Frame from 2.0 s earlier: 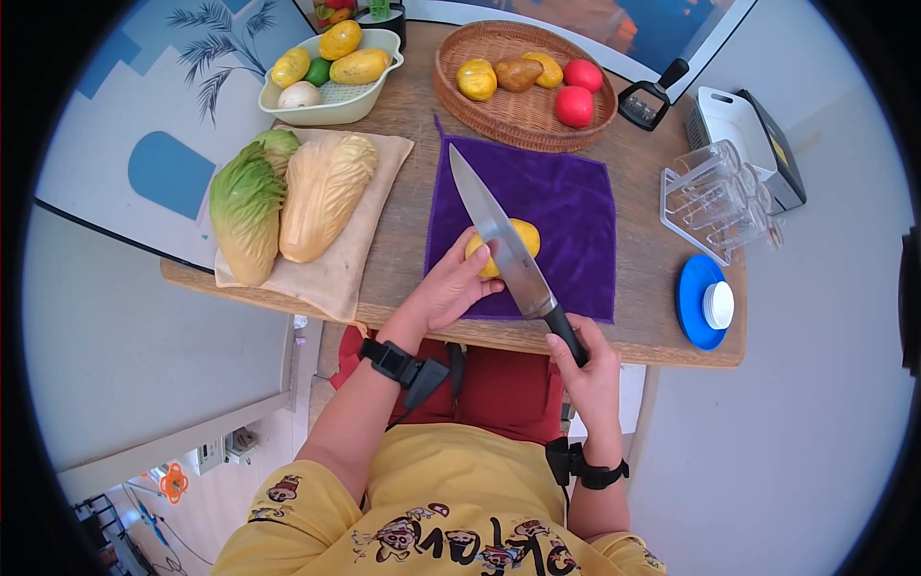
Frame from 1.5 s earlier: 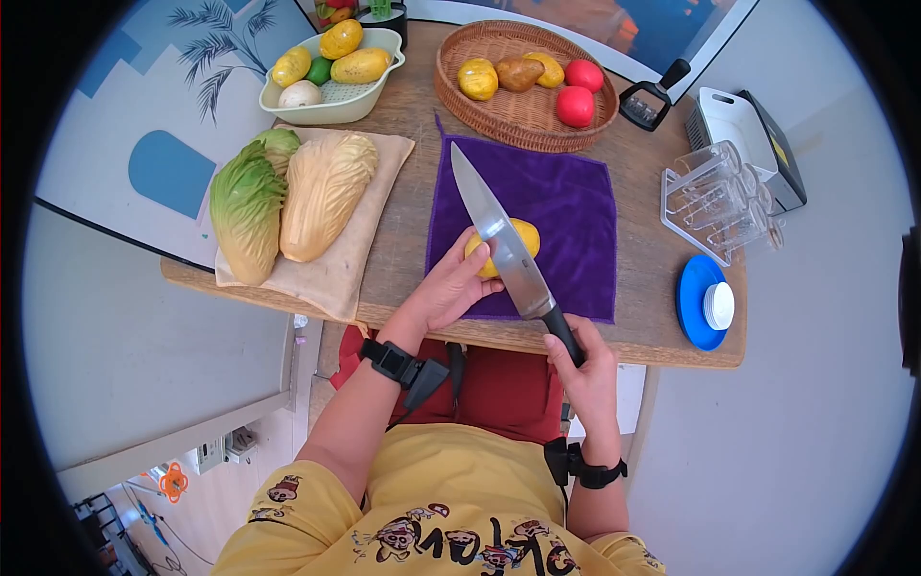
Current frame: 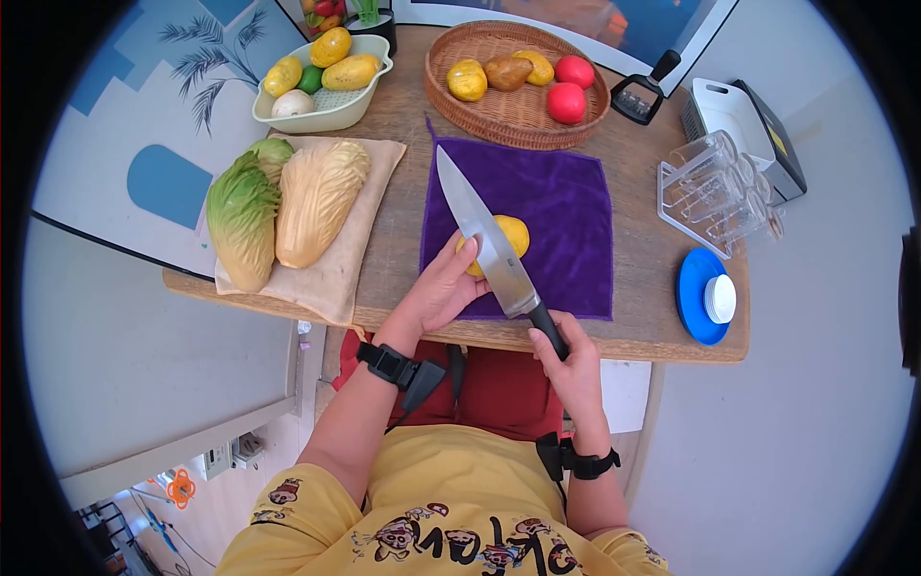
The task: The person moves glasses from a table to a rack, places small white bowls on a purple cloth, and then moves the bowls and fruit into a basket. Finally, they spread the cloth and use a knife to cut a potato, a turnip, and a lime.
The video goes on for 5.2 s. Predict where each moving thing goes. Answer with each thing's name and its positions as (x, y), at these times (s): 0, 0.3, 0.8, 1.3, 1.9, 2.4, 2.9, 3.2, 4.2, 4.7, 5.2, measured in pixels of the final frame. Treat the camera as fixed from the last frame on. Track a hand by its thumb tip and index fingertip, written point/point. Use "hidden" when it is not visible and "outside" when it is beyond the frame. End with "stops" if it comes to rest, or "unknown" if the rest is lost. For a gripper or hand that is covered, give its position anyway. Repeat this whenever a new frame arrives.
large black-handled kitchen knife: (501, 256) (504, 258) (541, 239) (569, 237) (546, 250) (525, 255) (534, 247) (538, 247) (523, 257) (538, 253) (545, 250)
left hand: (469, 233)/(493, 223) (473, 237)/(493, 223) (473, 240)/(493, 226) (478, 245)/(494, 223) (476, 245)/(497, 227) (473, 243)/(495, 227) (470, 237)/(492, 225) (473, 239)/(492, 226) stops
right hand: (531, 332)/(538, 320) (538, 333)/(549, 319) (562, 322)/(572, 311) (581, 322)/(591, 311) (567, 332)/(577, 321) (555, 339)/(561, 326) (556, 329)/(559, 318) (558, 327)/(560, 317) (555, 337)/(566, 324) (564, 335)/(575, 322) (565, 332)/(577, 322)

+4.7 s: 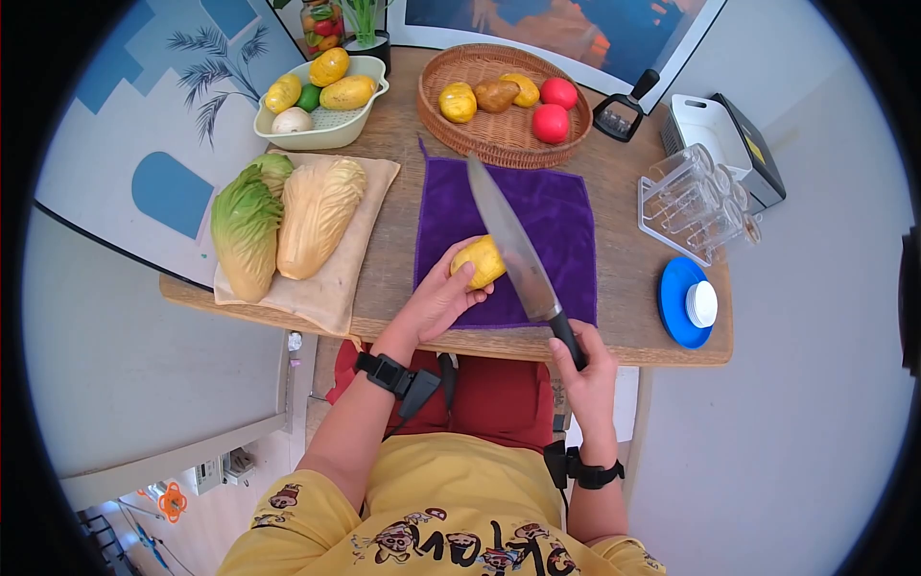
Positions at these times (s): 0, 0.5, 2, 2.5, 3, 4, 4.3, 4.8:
left hand: (471, 261)/(485, 242) (467, 257)/(486, 244) (461, 249)/(485, 239) (458, 247)/(484, 240) (463, 251)/(484, 239) stops

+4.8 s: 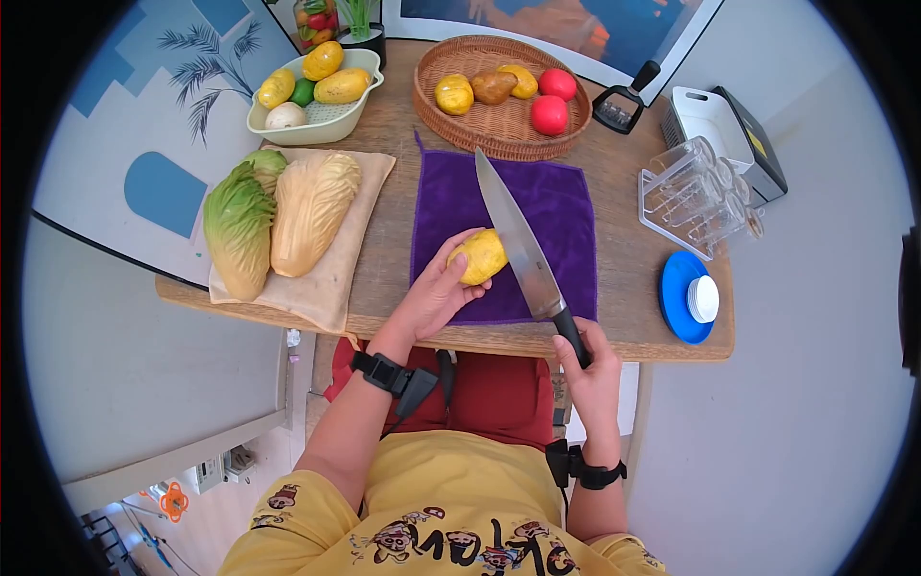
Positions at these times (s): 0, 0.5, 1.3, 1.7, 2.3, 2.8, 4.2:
large black-handled kitchen knife: (531, 259) (510, 270) (504, 269) (505, 267) (502, 272) (502, 272) (509, 270)
right hand: (553, 338)/(564, 327) (541, 344)/(550, 332) (534, 344)/(543, 333) (532, 343)/(537, 333) (537, 344)/(548, 331) (539, 344)/(549, 331) (545, 347)/(555, 334)

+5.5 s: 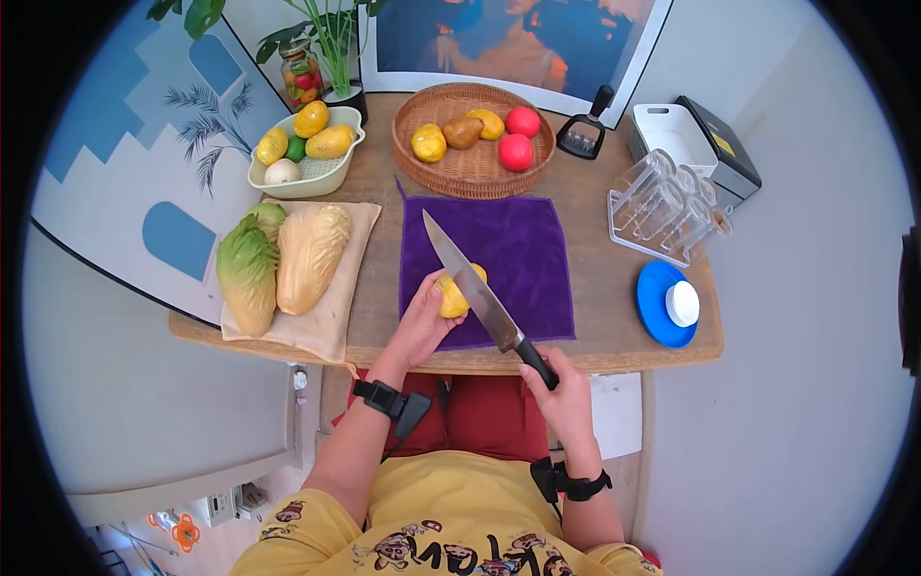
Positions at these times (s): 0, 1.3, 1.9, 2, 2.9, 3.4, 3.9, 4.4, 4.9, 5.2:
large black-handled kitchen knife: (488, 302) (482, 300) (470, 296) (472, 293) (485, 273) (473, 282) (464, 289) (464, 288) (484, 276) (486, 272)
left hand: (431, 284)/(455, 271) (442, 281)/(462, 274) (454, 287)/(464, 275) (453, 285)/(464, 273) (458, 296)/(464, 274) (455, 291)/(465, 278) (454, 289)/(465, 277) (457, 290)/(467, 275) stops
right hand: (526, 366)/(533, 353) (521, 360)/(530, 346) (512, 352)/(523, 337) (514, 347)/(525, 332) (522, 333)/(532, 321) (513, 340)/(524, 326) (510, 341)/(520, 326) (509, 340)/(520, 325) (521, 335)/(533, 321) (520, 331)/(533, 319)

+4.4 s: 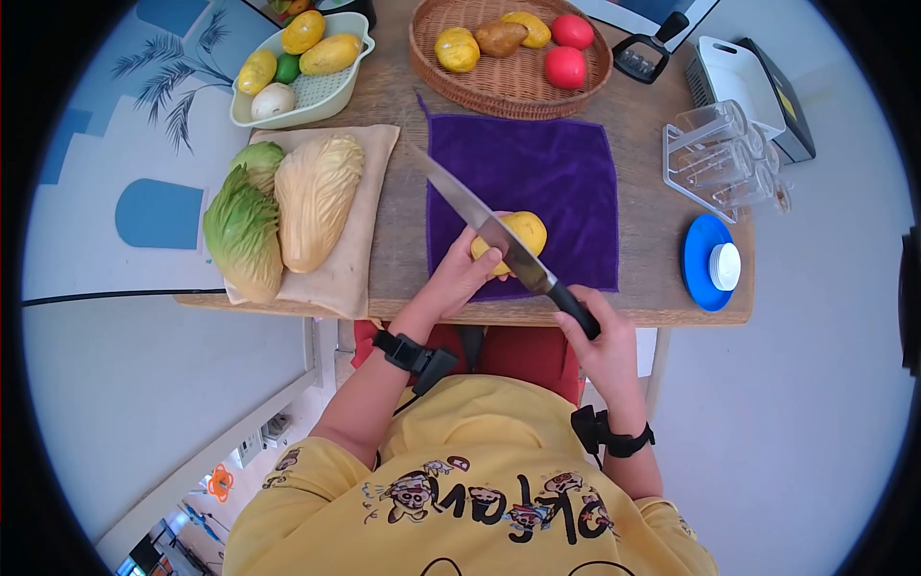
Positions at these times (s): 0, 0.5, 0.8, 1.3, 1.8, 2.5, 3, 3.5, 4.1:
large black-handled kitchen knife: (508, 243) (531, 228) (534, 224) (540, 221) (521, 230) (557, 192) (545, 197) (533, 216) (520, 206)
right hand: (558, 312)/(571, 293) (570, 304)/(584, 287) (570, 300)/(584, 285) (576, 298)/(592, 280) (564, 304)/(576, 287) (581, 276)/(593, 262) (573, 270)/(588, 258) (564, 281)/(578, 272) (550, 269)/(559, 261)

